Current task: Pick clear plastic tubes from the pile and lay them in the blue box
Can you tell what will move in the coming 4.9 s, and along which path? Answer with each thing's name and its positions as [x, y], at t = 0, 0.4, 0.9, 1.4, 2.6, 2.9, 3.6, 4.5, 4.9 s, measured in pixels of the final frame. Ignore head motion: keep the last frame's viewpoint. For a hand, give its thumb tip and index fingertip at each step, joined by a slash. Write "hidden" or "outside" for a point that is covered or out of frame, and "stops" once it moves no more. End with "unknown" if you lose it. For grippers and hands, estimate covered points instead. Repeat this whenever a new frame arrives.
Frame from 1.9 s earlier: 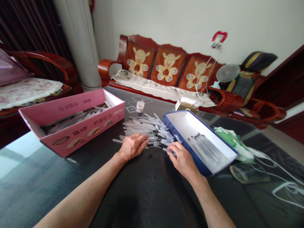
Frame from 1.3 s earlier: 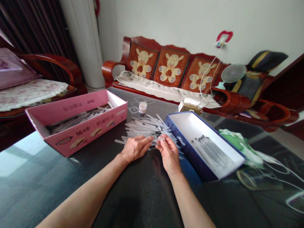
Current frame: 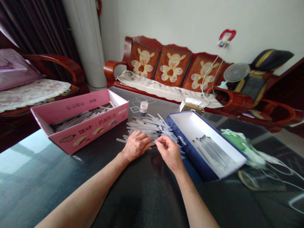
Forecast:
clear plastic tube: [153, 142] [173, 133] [210, 151] [203, 146] hidden hidden hidden hidden hidden
clear plastic tube: hidden hidden hidden hidden [141, 128] [128, 120] [144, 130] [142, 128] [150, 134]
thin pen refill: hidden hidden hidden hidden hidden hidden hidden [147, 157] [168, 133]
left hand: [153, 144]/[152, 140] [150, 140]/[152, 128] [145, 137]/[150, 129] [139, 132]/[143, 124] [143, 129]/[143, 129] [132, 121]/[132, 118] [143, 133]/[146, 128] [141, 132]/[143, 127] [149, 139]/[152, 134]
right hand: [157, 142]/[157, 142] [179, 138]/[174, 135] [216, 159]/[212, 161] [206, 151]/[205, 154] [152, 144]/[150, 143] [146, 148]/[145, 148] [159, 140]/[155, 139] [149, 158]/[152, 158] [171, 137]/[170, 133]

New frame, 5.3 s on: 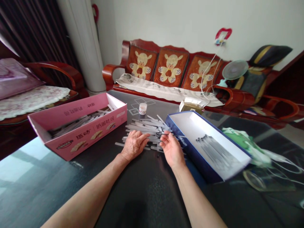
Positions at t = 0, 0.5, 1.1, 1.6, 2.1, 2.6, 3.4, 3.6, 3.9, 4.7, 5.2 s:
clear plastic tube: [148, 135] [150, 136] [149, 136] [152, 135] [151, 135] [151, 135] [152, 138] [152, 137] [152, 139] stops
thin pen refill: [160, 134] [154, 135] [156, 134] [154, 135] hidden hidden hidden hidden hidden hidden hidden
left hand: [148, 140]/[150, 135] [149, 140]/[150, 137] [149, 139]/[149, 135] [148, 140]/[153, 134] [146, 139]/[152, 134] [148, 140]/[151, 137] [150, 142]/[153, 138] [149, 140]/[152, 136] [151, 142]/[153, 141] stops
right hand: [170, 133]/[165, 132] [157, 136]/[157, 135] [167, 133]/[167, 132] [155, 137]/[153, 138] [162, 156]/[156, 156] [158, 138]/[155, 135] [155, 140]/[153, 139] [154, 141]/[153, 138] [155, 140]/[154, 142] [155, 141]/[154, 144] [156, 139]/[157, 149]

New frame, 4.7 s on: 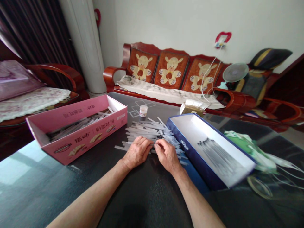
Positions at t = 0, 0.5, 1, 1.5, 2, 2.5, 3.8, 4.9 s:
clear plastic tube: [153, 143] [154, 143] [153, 143] [146, 141] [139, 134] [149, 137] [155, 143] [157, 140]
small clear plastic cap: hidden hidden hidden hidden hidden [166, 141] [159, 140] [161, 137]
left hand: [151, 147]/[154, 145] [151, 147]/[154, 146] [151, 147]/[153, 146] [147, 140]/[145, 143] [142, 133]/[144, 136] [148, 142]/[152, 138] [154, 146]/[154, 153] [151, 146]/[153, 138]
right hand: [156, 145]/[155, 147] [157, 142]/[158, 153] [156, 143]/[155, 151] [160, 137]/[155, 146] [158, 138]/[153, 148] [167, 143]/[165, 141] [162, 138]/[161, 138] [153, 142]/[152, 139]

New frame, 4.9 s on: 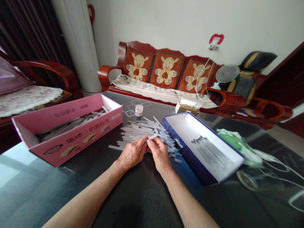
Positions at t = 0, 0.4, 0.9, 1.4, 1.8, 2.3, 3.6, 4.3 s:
clear plastic tube: [152, 138] [183, 122] [190, 136] [194, 146] [198, 143] hidden hidden hidden
small clear plastic cap: [156, 136] [200, 118] hidden hidden hidden hidden hidden hidden
left hand: [145, 145]/[148, 137] [142, 143]/[143, 131] [140, 141]/[143, 132] [138, 140]/[142, 132] [130, 134]/[132, 127] [118, 129]/[119, 123] [135, 131]/[137, 129] [138, 137]/[139, 131]
right hand: [148, 140]/[147, 138] [189, 121]/[189, 120] unknown

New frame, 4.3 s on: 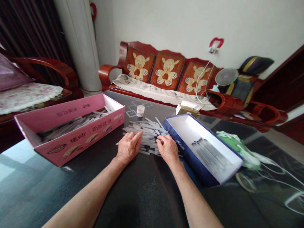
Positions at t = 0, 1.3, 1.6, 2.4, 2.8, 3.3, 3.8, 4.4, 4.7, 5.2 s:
clear plastic tube: [141, 134] [143, 137] [144, 137] [155, 146] [156, 149] [151, 144] [154, 141] [148, 135] [152, 141] [154, 148]
thin pen refill: hidden hidden [161, 151] [159, 148] [162, 145] [165, 141] [159, 140] hidden hidden hidden
left hand: [141, 138]/[142, 132] [142, 140]/[143, 135] [143, 140]/[144, 136] [152, 150]/[154, 146] [154, 153]/[156, 148] [149, 145]/[149, 144] [149, 147]/[154, 140] [146, 143]/[150, 134] [150, 147]/[152, 143] [152, 151]/[155, 147]
right hand: [159, 140]/[157, 138] [163, 158]/[159, 156] [165, 152]/[162, 153] [162, 150]/[159, 151] [159, 151]/[156, 152] [171, 143]/[171, 142] [164, 146]/[161, 141] [159, 154]/[159, 155] [162, 147]/[161, 144] [158, 148]/[158, 145]

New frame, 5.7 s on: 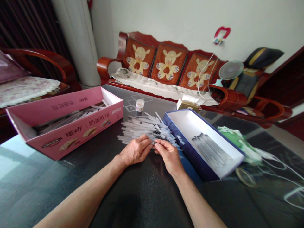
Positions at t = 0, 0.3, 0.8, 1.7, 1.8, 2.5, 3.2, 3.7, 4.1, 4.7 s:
clear plastic tube: [153, 143] [155, 145] [155, 145] [156, 145] [155, 145] [155, 143] [144, 126] [150, 136] [152, 136] [152, 138]
small clear plastic cap: hidden hidden hidden hidden hidden hidden hidden [178, 156] [164, 131] [156, 137]
left hand: [151, 147]/[154, 145] [153, 148]/[155, 145] [152, 148]/[155, 145] [152, 148]/[155, 145] [152, 148]/[155, 145] [152, 146]/[155, 142] [145, 134]/[144, 123] [150, 143]/[153, 138] stops
right hand: [156, 144]/[154, 141] [157, 144]/[156, 148] [158, 145]/[156, 152] [159, 144]/[158, 152] [158, 145]/[156, 150] [158, 141]/[155, 150] [157, 151]/[156, 156] [181, 159]/[178, 158] [164, 135]/[164, 129] [157, 137]/[157, 133]

